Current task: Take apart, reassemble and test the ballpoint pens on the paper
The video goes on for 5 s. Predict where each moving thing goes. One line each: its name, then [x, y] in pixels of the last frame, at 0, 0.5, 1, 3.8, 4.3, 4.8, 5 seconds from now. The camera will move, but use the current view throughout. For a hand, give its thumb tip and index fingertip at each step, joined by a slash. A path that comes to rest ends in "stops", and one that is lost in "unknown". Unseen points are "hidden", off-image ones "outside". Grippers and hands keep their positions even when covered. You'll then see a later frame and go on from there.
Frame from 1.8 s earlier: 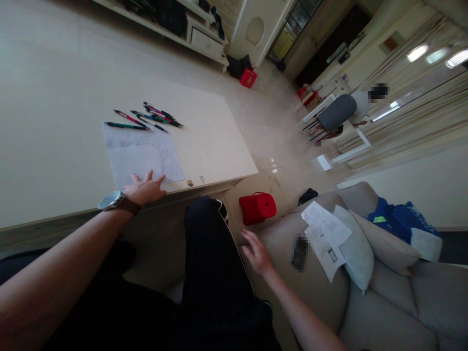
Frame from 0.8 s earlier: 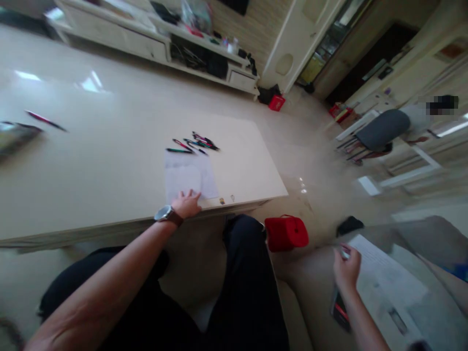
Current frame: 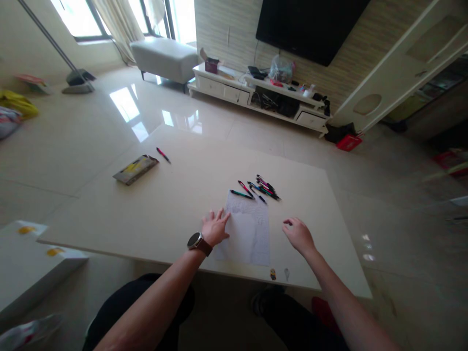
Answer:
right hand: [286, 226]/[285, 226] [252, 201]/[261, 186] [251, 205]/[252, 200] [327, 347]/[322, 330] [324, 347]/[319, 332] [278, 272]/[275, 266] [259, 221]/[258, 217]

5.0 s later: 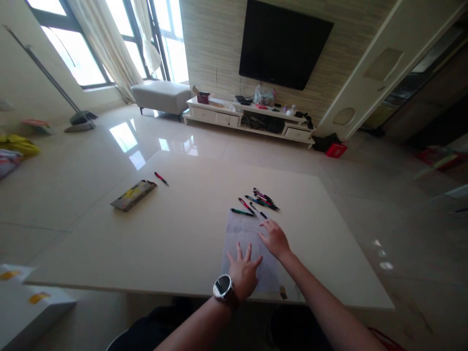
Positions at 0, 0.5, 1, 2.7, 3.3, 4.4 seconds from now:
scribbled white paper sheet: [250, 249] [254, 253] [282, 269] [286, 245] [293, 236] [304, 235]
bunch of colored ballpoint pens: [257, 204] [256, 200] [258, 201] [176, 242] [173, 236] [162, 228]
left hand: [257, 283]/[263, 257] [259, 284]/[267, 267] [283, 303]/[286, 280] [259, 281]/[264, 264] [196, 258]/[201, 239] [167, 243]/[171, 238]
right hand: [260, 233]/[259, 229] [260, 211]/[261, 211] [262, 212]/[268, 200] [218, 228]/[221, 218] [290, 257]/[288, 241] [278, 245]/[280, 235]

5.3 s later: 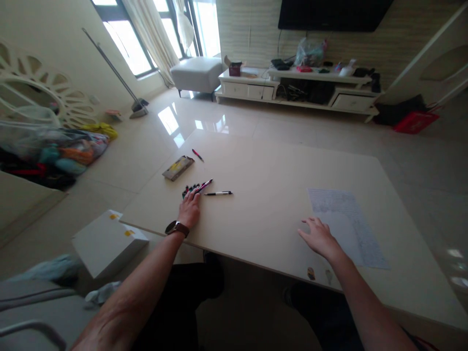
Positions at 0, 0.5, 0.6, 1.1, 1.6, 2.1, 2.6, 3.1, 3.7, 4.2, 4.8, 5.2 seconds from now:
white ballpoint pen with black clip: [220, 193] [223, 194] [225, 194] [257, 215] [272, 212] [272, 211] [273, 215] [271, 210] [266, 208] [267, 209] [252, 210] [239, 213]
black pen grip section: [211, 194] hidden hidden hidden [279, 213] [281, 211] [280, 215] [278, 211] [286, 203] [291, 202] [301, 202] [293, 203]
left hand: [196, 202]/[201, 194] [215, 199]/[217, 196] [218, 198]/[219, 198] [260, 208]/[258, 202] [272, 215]/[274, 215] [273, 213]/[276, 210] [272, 218]/[275, 214] [271, 214]/[274, 211] [271, 208]/[272, 210] [276, 211]/[275, 207] [252, 212]/[253, 212] [275, 213]/[275, 213]
right hand: [300, 229]/[301, 223] [302, 229]/[304, 224] [306, 230]/[308, 223] [304, 218]/[303, 219] [280, 213]/[281, 224] [283, 211]/[283, 218] [280, 216]/[281, 215] [281, 210]/[281, 214] [288, 204]/[290, 200] [284, 201]/[284, 203] [290, 201]/[292, 202] [285, 202]/[285, 204]

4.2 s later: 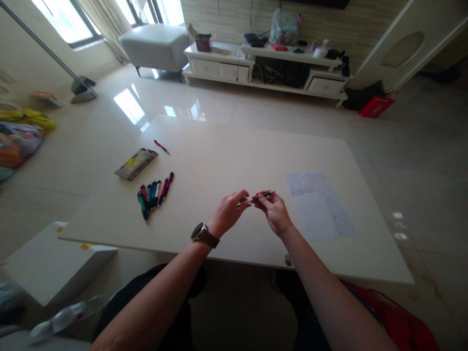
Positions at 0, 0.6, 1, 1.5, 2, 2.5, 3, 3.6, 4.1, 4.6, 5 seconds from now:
white ballpoint pen with black clip: [240, 204] [226, 205] [212, 211] [212, 211] [217, 208] [221, 206] [225, 204] [239, 205] [242, 205] [240, 204] [228, 199]
black pen grip section: [263, 195] [274, 194] [266, 195] [272, 193] [276, 191] [260, 203] [259, 204] [246, 205] [248, 204] [247, 203] [235, 196]
thin pen ink refill: [249, 201] [256, 199] [253, 202] [253, 200] [247, 198] [240, 210] stops
left hand: [251, 204]/[250, 200] [228, 206]/[229, 206] [251, 206]/[251, 205] [245, 205]/[246, 207] [240, 206]/[241, 206] [228, 212]/[231, 210] [220, 210]/[225, 212] [245, 208]/[245, 209] [244, 204]/[241, 212] [242, 204]/[240, 212] [231, 197]/[230, 205]
right hand: [258, 194]/[259, 195] [265, 192]/[267, 193] [259, 194]/[260, 196] [265, 191]/[263, 194] [265, 191]/[266, 195] [252, 207]/[254, 211] [252, 209]/[253, 209] [249, 200]/[251, 207] [251, 199]/[254, 208] [250, 202]/[253, 202] [257, 203]/[258, 207]

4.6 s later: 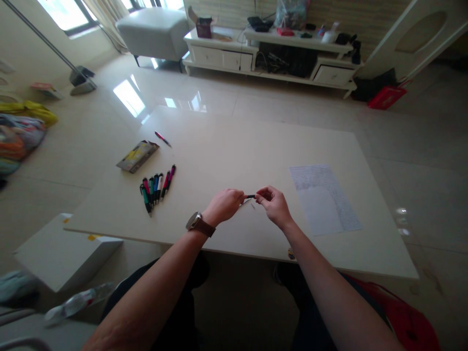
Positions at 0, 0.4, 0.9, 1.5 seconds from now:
white ballpoint pen with black clip: [243, 197] [231, 193] [235, 197] [222, 201]
black pen grip section: [250, 196] [238, 190] stops
left hand: [245, 197]/[243, 205] [234, 190]/[233, 199] [238, 197]/[238, 198] [258, 213]/[259, 214]
right hand: [253, 195]/[256, 196] [261, 196]/[261, 200] [257, 207]/[254, 200] [282, 190]/[280, 189]

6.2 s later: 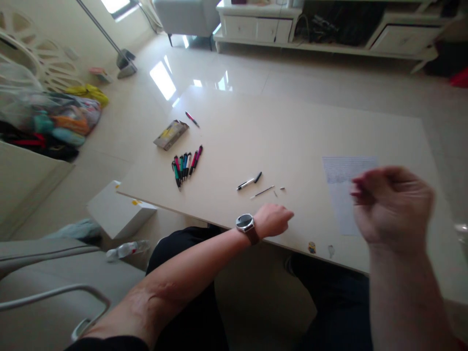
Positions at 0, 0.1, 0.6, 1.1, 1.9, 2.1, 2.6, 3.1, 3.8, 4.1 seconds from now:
white ballpoint pen with black clip: [246, 183] [246, 183] [246, 183] [246, 183] [253, 174] [264, 177] [271, 180] [267, 181] [240, 172] [237, 173]
thin pen ink refill: [263, 192] [263, 192] [271, 190] [298, 180] [301, 178] [301, 170] [284, 173] [274, 173] [242, 163] [238, 164]
left hand: [283, 220]/[285, 223] [275, 206]/[278, 206] [259, 192]/[261, 196] [282, 189]/[278, 193] [254, 176]/[255, 178] [265, 178]/[265, 179] [274, 182]/[273, 184] [268, 181]/[268, 188] [247, 173]/[248, 179] [245, 173]/[246, 179]
right hand: [364, 170]/[364, 174] [325, 176]/[332, 182] [296, 180]/[310, 201] [288, 179]/[286, 193] [297, 179]/[288, 183] [298, 174]/[297, 177] [284, 177]/[283, 179] [274, 179]/[273, 183] [266, 185]/[263, 175] [259, 186]/[257, 182]

